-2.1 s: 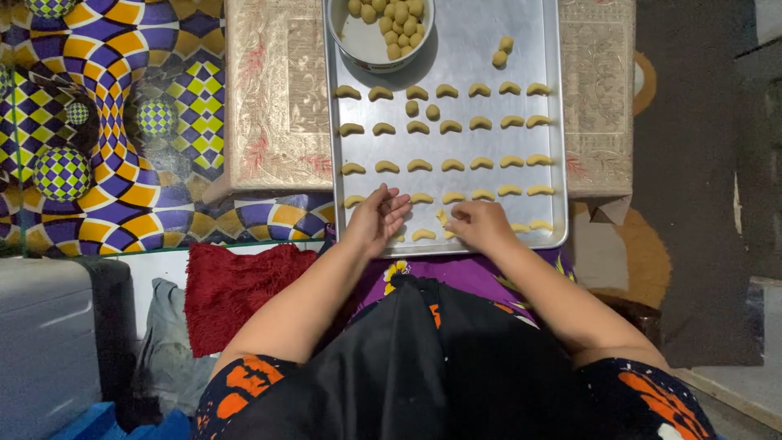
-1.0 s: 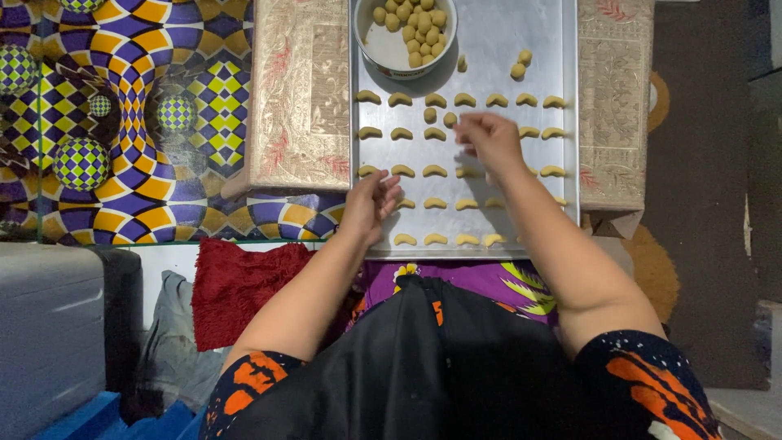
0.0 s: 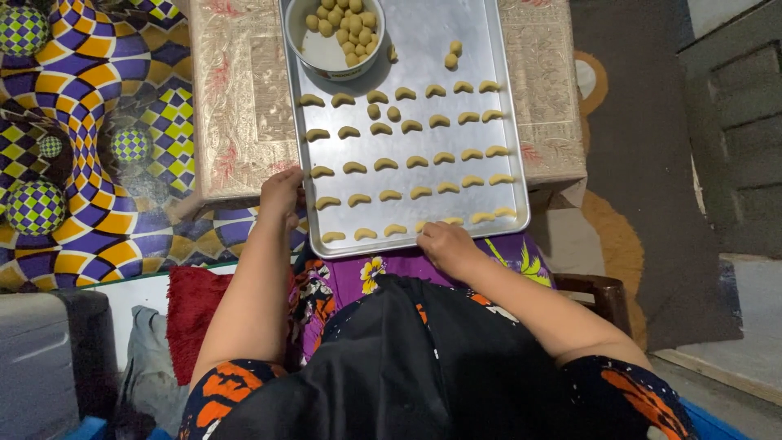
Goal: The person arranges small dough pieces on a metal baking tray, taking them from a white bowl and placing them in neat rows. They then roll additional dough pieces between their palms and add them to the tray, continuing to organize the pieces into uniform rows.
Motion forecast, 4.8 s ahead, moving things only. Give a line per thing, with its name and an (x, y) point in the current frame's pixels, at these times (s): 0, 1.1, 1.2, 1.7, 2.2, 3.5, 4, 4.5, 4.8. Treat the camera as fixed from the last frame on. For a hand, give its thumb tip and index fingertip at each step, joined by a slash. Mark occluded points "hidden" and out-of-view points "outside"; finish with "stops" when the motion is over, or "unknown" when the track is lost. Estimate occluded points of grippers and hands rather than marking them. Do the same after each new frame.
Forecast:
metal baking tray: (403, 104) (408, 107) (406, 108) (410, 107) (398, 111) (369, 109) (352, 113) (353, 121) (363, 117)
left hand: (304, 169)/(303, 169) (298, 181)/(274, 164) (295, 181)/(270, 163) (293, 182)/(268, 165) (287, 182)/(274, 163) (206, 184)/(201, 190) (300, 230)/(294, 233) (285, 248)/(261, 243) (254, 232)/(239, 224)
right hand: (422, 241)/(427, 247) (431, 248)/(437, 249) (425, 251)/(432, 251) (440, 248)/(446, 245) (399, 263)/(404, 257) (441, 175)/(441, 185) (417, 185)/(420, 198) (449, 123)/(459, 117) (464, 147)/(470, 140)

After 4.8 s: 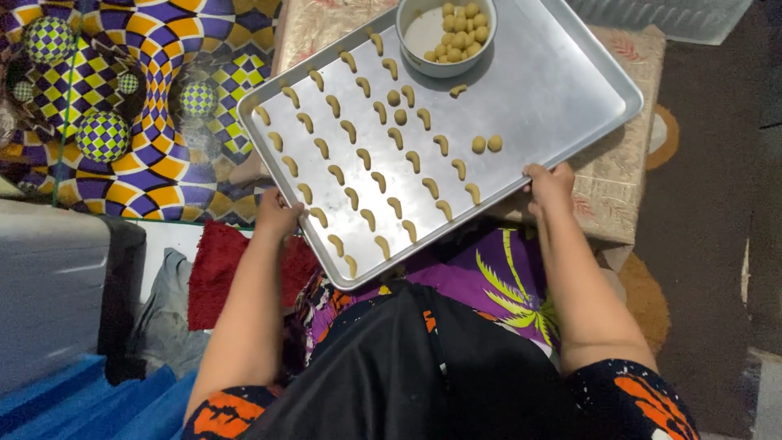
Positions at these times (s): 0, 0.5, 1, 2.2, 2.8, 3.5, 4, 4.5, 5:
metal baking tray: (434, 119) (447, 121) (436, 121) (390, 91) (378, 97) (442, 121) (449, 122) stops
white bowl of dough balls: (447, 29) (447, 29) (447, 29) (447, 29) (447, 29) (447, 29) (512, 174) (511, 217) (510, 220)
left hand: (302, 204)/(290, 193) (286, 147)/(278, 131) (407, 245)/(408, 252) (357, 207)/(338, 190) (359, 213)/(340, 206) (350, 178)/(341, 160) (345, 226)/(335, 211) (343, 232)/(333, 220) (346, 226)/(336, 223)
right hand: (528, 173)/(536, 168) (495, 220)/(501, 220) (581, 174)/(602, 174) (459, 252)/(474, 271) (525, 102)/(536, 91) (556, 200)/(562, 208) (538, 204)/(547, 213) (537, 234)/(553, 223) (552, 216)/(567, 206)

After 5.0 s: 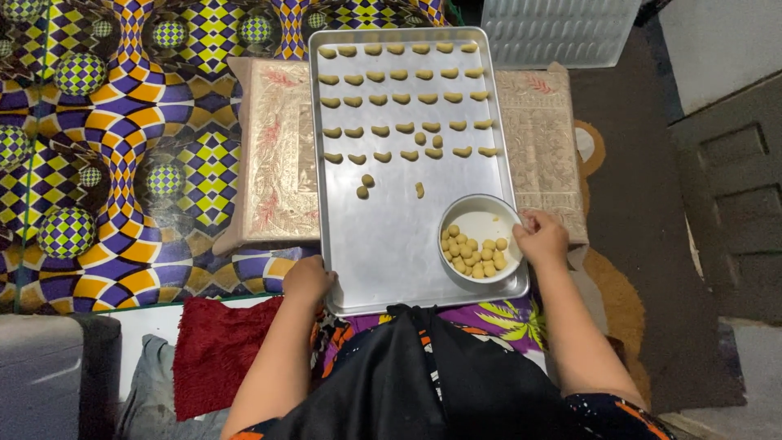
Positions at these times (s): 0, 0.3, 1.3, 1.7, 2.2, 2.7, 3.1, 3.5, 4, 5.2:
metal baking tray: (413, 164) (415, 163) (416, 151) stops
dough ball: (437, 141) (437, 141) (439, 134) (419, 185) (395, 243) (395, 243) (395, 243) (395, 243) (395, 243) hidden
dough ball: (420, 138) (420, 138) (428, 133) (396, 240) (384, 180) stops
dough ball: (362, 192) (362, 192) (362, 192) (362, 192) (360, 190) (349, 184) (343, 181) (339, 182) (332, 184) (332, 184)
dough ball: (368, 181) (368, 181) (368, 181) (368, 181) (368, 181) (359, 172) (354, 167) (356, 173) (358, 179) (357, 183)
left hand: (332, 274)/(322, 272) (335, 272)/(324, 270) (340, 266)/(328, 258) (341, 275)/(329, 273) (339, 274)/(328, 273) (341, 272)/(330, 271) (341, 270)/(328, 269) (342, 271)/(329, 269) (339, 275)/(329, 270) (334, 261)/(330, 237)
right hand: (517, 228)/(527, 217) (468, 162)/(476, 150) (427, 139)/(433, 129) (395, 241)/(390, 235) (363, 196)/(384, 185) (340, 189)/(332, 176) (364, 181)/(362, 171) (343, 189)/(339, 176) (361, 191)/(365, 176) (429, 170)/(423, 167)

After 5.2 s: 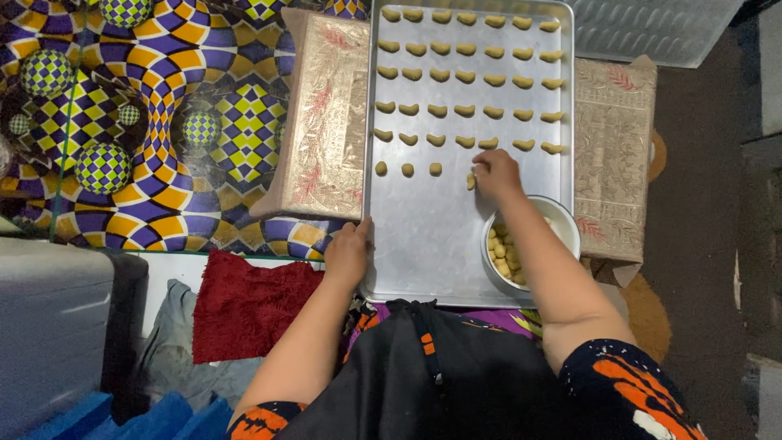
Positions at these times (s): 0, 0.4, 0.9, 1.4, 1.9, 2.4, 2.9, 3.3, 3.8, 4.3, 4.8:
small curved dough scrap: (470, 181) (465, 189) (447, 204) stops
dough ball: hidden hidden hidden hidden hidden (512, 249) (500, 173) (486, 169) stops
dough ball: hidden hidden hidden hidden hidden hidden hidden hidden (524, 173) (537, 173) (546, 175)
right hand: (479, 164)/(473, 160) (463, 190)/(459, 183) (457, 178)/(459, 167) (499, 240)/(507, 222) (478, 275)/(482, 242) (513, 261)/(504, 241) (492, 178)/(502, 165) (487, 170)/(493, 157) (508, 179)/(516, 166) (532, 178)/(532, 168) (509, 245)/(511, 235)

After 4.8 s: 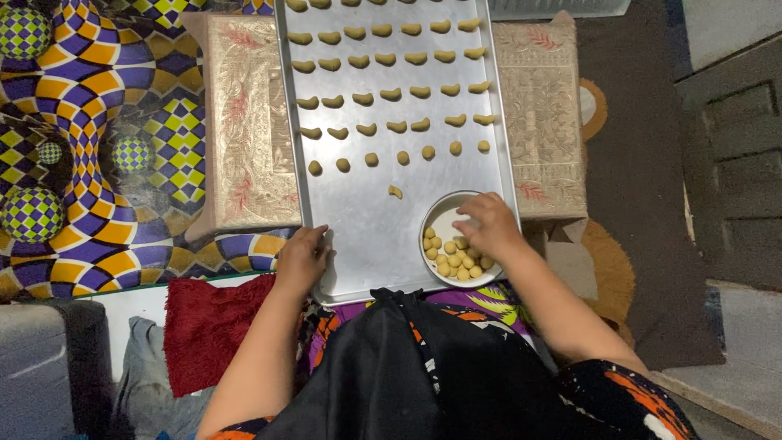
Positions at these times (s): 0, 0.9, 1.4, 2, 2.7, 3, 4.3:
dough ball: hidden (464, 226) (477, 172) (462, 179) stops
dough ball: hidden (473, 227) (485, 171) (477, 176) (492, 165) (494, 174) (494, 174)
dough ball: hidden hidden hidden hidden (481, 161) (439, 181) (439, 185)
dough ball: hidden hidden hidden hidden hidden (445, 177) (411, 193)
right hand: (458, 224)/(458, 214) (460, 244)/(451, 222) (468, 187)/(470, 169) (473, 188)/(465, 172) (471, 173)/(471, 158) (437, 192)/(437, 178) (458, 286)/(433, 249)

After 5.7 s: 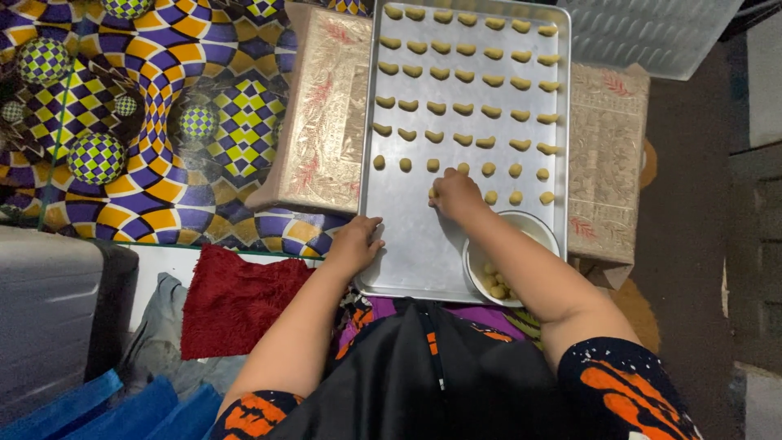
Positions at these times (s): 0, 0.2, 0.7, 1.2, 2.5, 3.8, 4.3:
right hand: (433, 202)/(438, 194) (437, 201)/(438, 187) (399, 191)/(404, 185) (375, 199)/(375, 195) (492, 290)/(481, 269) (380, 232)/(381, 215) (400, 237)/(404, 231)

